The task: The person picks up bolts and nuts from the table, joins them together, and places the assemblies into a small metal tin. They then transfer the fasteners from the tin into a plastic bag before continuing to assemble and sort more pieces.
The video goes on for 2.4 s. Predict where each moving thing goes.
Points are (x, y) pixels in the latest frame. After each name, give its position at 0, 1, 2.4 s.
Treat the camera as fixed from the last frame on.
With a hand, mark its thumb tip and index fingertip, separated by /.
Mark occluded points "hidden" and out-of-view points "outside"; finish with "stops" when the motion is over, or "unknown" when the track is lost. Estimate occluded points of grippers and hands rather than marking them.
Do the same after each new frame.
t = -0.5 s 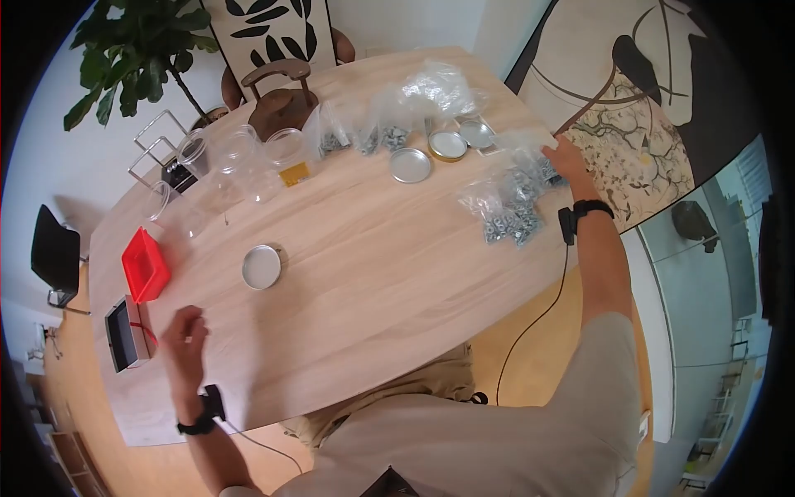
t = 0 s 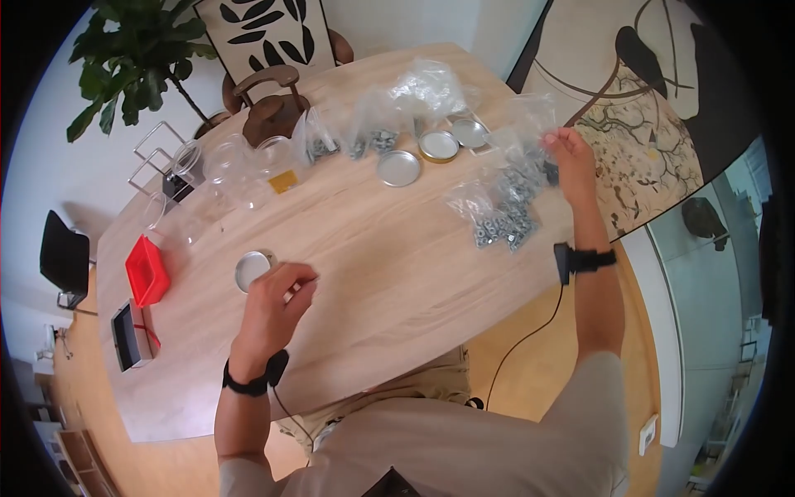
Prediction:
small clear plastic bag of fasteners: (533, 134) (394, 282) (517, 161)
small round metal tin: (253, 271) (253, 271) (274, 262)
left hand: (310, 286)/(310, 278) (363, 274)/(369, 267) (277, 285)/(276, 282)
right hand: (547, 137)/(544, 134) (405, 272)/(402, 254) (527, 166)/(531, 149)

